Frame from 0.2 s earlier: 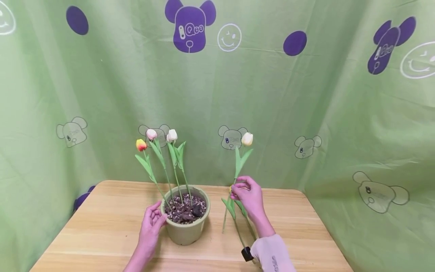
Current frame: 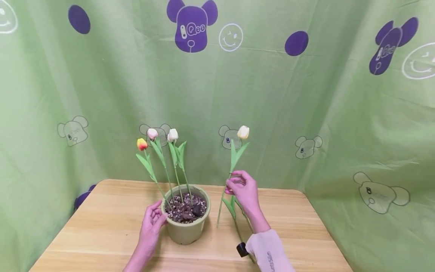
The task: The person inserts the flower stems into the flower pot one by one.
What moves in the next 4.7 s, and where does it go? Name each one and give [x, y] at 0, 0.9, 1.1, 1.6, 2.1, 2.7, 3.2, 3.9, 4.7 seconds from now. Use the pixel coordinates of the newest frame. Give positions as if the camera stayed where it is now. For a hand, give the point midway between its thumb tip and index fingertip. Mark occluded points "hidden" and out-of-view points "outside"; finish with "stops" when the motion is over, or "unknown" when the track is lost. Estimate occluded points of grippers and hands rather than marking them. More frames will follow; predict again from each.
cream artificial tulip: [232, 168] [200, 156] [195, 156] [191, 159] [184, 161] [175, 164] [173, 168] [172, 171] [167, 179]
right hand: [239, 177] [208, 166] [204, 167] [199, 168] [193, 170] [186, 176] [184, 179] [183, 184] [181, 189]

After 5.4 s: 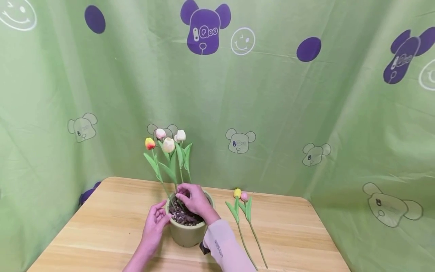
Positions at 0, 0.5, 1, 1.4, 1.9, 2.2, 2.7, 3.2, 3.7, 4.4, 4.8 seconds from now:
pink artificial tulip: [249, 219] [249, 219] [249, 219] [249, 219] [249, 219] [249, 219] [249, 219] [249, 219] [249, 221] [254, 216] [255, 210]
right hand: [187, 193] [188, 190] [188, 189] [193, 185] [221, 184] [247, 192] [270, 209] [269, 224] [262, 229] [265, 224] [265, 218]

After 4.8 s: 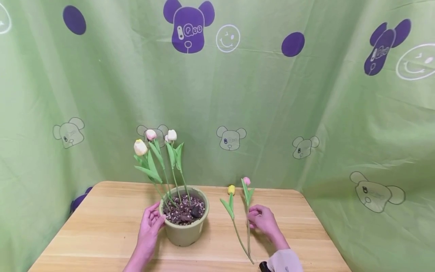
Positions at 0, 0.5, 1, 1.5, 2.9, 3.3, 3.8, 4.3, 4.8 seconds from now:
pink artificial tulip: [248, 206] [248, 197] [243, 187] [232, 170] [196, 165] [188, 167] [183, 172] [181, 174] [181, 177]
right hand: [258, 213] [257, 205] [251, 197] [239, 183] [204, 177] [200, 178] [196, 181] [194, 183] [194, 187]

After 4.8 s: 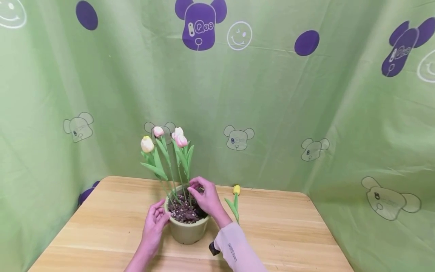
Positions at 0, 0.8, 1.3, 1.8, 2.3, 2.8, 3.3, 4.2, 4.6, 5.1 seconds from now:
right hand: [200, 186] [200, 191] [200, 191] [201, 188] [203, 187] [226, 185] [249, 194] [252, 221] [247, 225] [248, 227]

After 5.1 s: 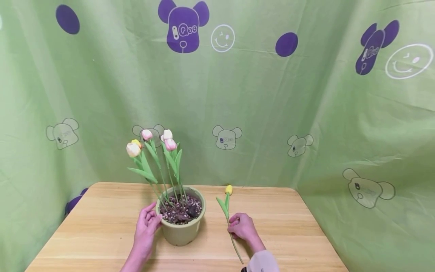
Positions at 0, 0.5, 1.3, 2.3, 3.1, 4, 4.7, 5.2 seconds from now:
yellow artificial tulip: [227, 216] [229, 216] [233, 205] [231, 193] [225, 177] [205, 167] [188, 169] [181, 174]
right hand: [239, 225] [240, 223] [243, 213] [239, 202] [233, 188] [213, 178] [197, 182] [191, 185]

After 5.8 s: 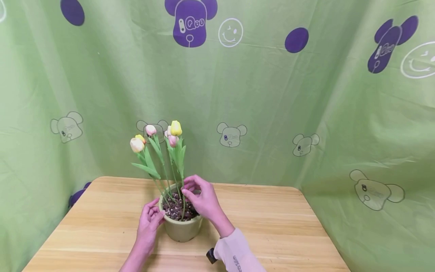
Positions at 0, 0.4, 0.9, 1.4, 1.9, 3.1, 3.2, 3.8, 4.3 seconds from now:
yellow artificial tulip: [181, 175] [180, 177] [185, 175] [185, 179] [192, 178] [188, 187] [187, 186] [185, 188] [184, 189]
right hand: [194, 186] [193, 189] [196, 188] [196, 192] [199, 191] [193, 199] [193, 200] [190, 202] [190, 203]

